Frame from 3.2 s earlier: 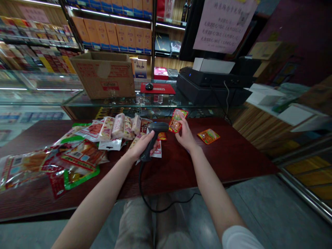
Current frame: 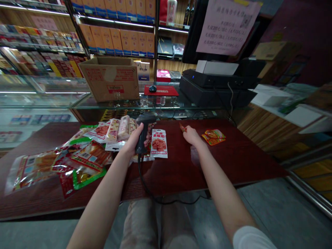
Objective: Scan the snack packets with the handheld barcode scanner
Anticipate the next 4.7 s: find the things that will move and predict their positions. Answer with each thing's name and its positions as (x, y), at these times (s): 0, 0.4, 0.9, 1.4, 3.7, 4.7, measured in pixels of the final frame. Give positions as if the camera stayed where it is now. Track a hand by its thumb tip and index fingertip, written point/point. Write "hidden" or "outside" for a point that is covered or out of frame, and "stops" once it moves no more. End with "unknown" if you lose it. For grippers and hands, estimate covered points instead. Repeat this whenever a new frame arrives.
black handheld barcode scanner: (143, 131) (149, 135) (160, 141) (159, 141) (148, 134) (161, 142)
small orange-red snack packet: (183, 127) (198, 125) (192, 124) (194, 125) (217, 136) (217, 136)
white and red snack packet: (159, 143) (159, 143) (159, 143) (159, 143) (195, 126) (192, 123)
left hand: (145, 122)/(150, 130) (151, 126)/(154, 136) (164, 134)/(164, 145) (162, 133)/(162, 143) (151, 125)/(154, 134) (164, 134)/(165, 145)
right hand: (183, 133)/(183, 131) (200, 124)/(197, 122) (193, 124)/(194, 122) (197, 124)/(196, 121) (197, 126)/(194, 125) (193, 124)/(191, 120)

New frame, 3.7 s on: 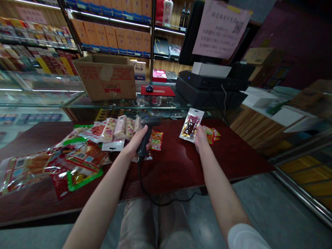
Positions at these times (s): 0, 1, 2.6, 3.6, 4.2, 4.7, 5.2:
black handheld barcode scanner: (146, 133) (158, 142) (131, 128) (160, 132) (163, 137) (148, 131) (134, 126)
white and red snack packet: (191, 125) (189, 122) (207, 127) stops
wrapped nougat bar: hidden hidden (157, 146) (191, 118) (188, 118) (201, 124) (195, 132)
wrapped nougat bar: (140, 125) (140, 125) (140, 125) (140, 125) (140, 125) (140, 125) (158, 125)
left hand: (149, 125)/(151, 134) (161, 134)/(162, 144) (133, 121)/(135, 131) (164, 125)/(164, 138) (167, 130)/(171, 138) unknown
right hand: (192, 125)/(190, 125) (188, 124)/(186, 120) (166, 142)/(159, 136) (190, 123)/(184, 120) (187, 125)/(183, 122) (202, 128)/(205, 127) (160, 132)/(165, 124)

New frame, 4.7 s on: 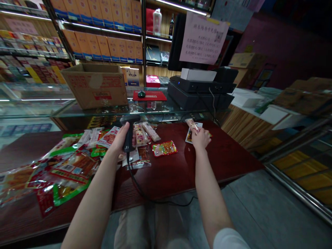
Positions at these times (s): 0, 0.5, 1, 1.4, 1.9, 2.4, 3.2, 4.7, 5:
black handheld barcode scanner: (138, 137) (124, 132) (132, 134) (147, 140) (149, 141) (131, 133) (115, 128) (151, 141) (133, 133)
wrapped nougat bar: (192, 127) (185, 134) stops
wrapped nougat bar: (150, 131) (147, 130) (169, 126) (178, 130) (176, 131) (192, 132) stops
wrapped nougat bar: (140, 134) (140, 134) (140, 134) (140, 134) (140, 134) (140, 134) (135, 132) (186, 126) (196, 126)
right hand: (193, 131)/(196, 129) (152, 136)/(157, 129) (176, 134)/(176, 128) (185, 137)/(185, 131) (182, 137)/(181, 131) (194, 135)/(197, 130) (137, 138)/(142, 131) (185, 127)/(186, 124) (196, 127)/(200, 125)

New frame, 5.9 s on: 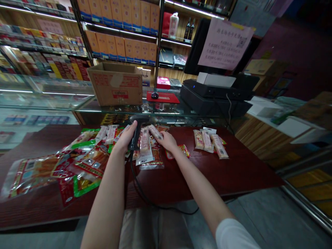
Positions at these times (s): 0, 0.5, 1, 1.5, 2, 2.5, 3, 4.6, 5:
black handheld barcode scanner: (135, 132) (158, 137) (169, 144) (172, 147) (170, 147) (152, 136) (152, 137) hidden (139, 137)
wrapped nougat bar: (155, 133) (195, 133) (205, 133) (196, 133) (194, 134) (212, 136) (214, 139) hidden hidden
small orange-red snack packet: (182, 151) (182, 151) (182, 151) (182, 151) (182, 151) (182, 151) (181, 150) (218, 138) (210, 141)
left hand: (138, 120)/(141, 130) (162, 127)/(163, 139) (174, 137)/(171, 146) (179, 141)/(175, 152) (177, 139)/(174, 151) (155, 125)/(157, 135) (155, 125)/(157, 134) unknown
right hand: (156, 138)/(159, 134) (193, 140)/(194, 133) (196, 138)/(201, 132) (199, 135)/(198, 131) (197, 135)/(196, 131) (211, 140)/(213, 133) (178, 153)/(179, 142) (215, 138)/(218, 135) (210, 138)/(212, 134)

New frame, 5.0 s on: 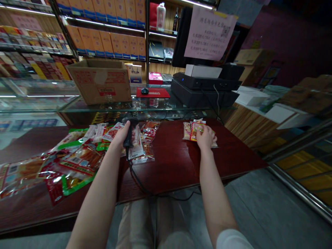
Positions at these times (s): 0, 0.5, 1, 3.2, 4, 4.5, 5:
black handheld barcode scanner: (128, 133) (137, 135) hidden (147, 134) (139, 135) (129, 129) (126, 129)
small orange-red snack packet: (197, 131) (188, 138) stops
red and clear snack pouch: (149, 131) (149, 131) (149, 131) (181, 119) (202, 126) stops
white and red snack packet: (137, 149) (137, 149) (137, 149) (137, 149) (137, 149) (137, 149) (155, 141)
left hand: (131, 122)/(134, 128) (139, 123)/(141, 132) unknown
right hand: (199, 129)/(201, 125) (186, 130)/(186, 125) (167, 134)/(161, 129) (190, 119)/(187, 122) (208, 126)/(218, 120) (174, 127)/(175, 126) (159, 143)/(162, 138)

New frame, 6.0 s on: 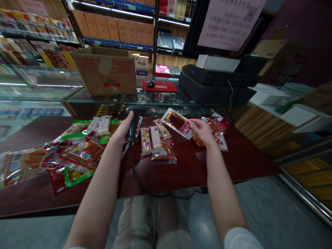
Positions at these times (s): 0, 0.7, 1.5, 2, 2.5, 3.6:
black handheld barcode scanner: hidden (145, 125) (155, 131) (153, 129) hidden (136, 126)
white and red snack packet: (178, 123) (198, 123) (188, 124) (193, 122) (211, 122) (215, 128)
right hand: (189, 126)/(188, 121) (199, 121)/(196, 119) (200, 121)/(196, 119) (208, 119)/(203, 117) (214, 124)/(217, 122) (177, 129)/(176, 124)

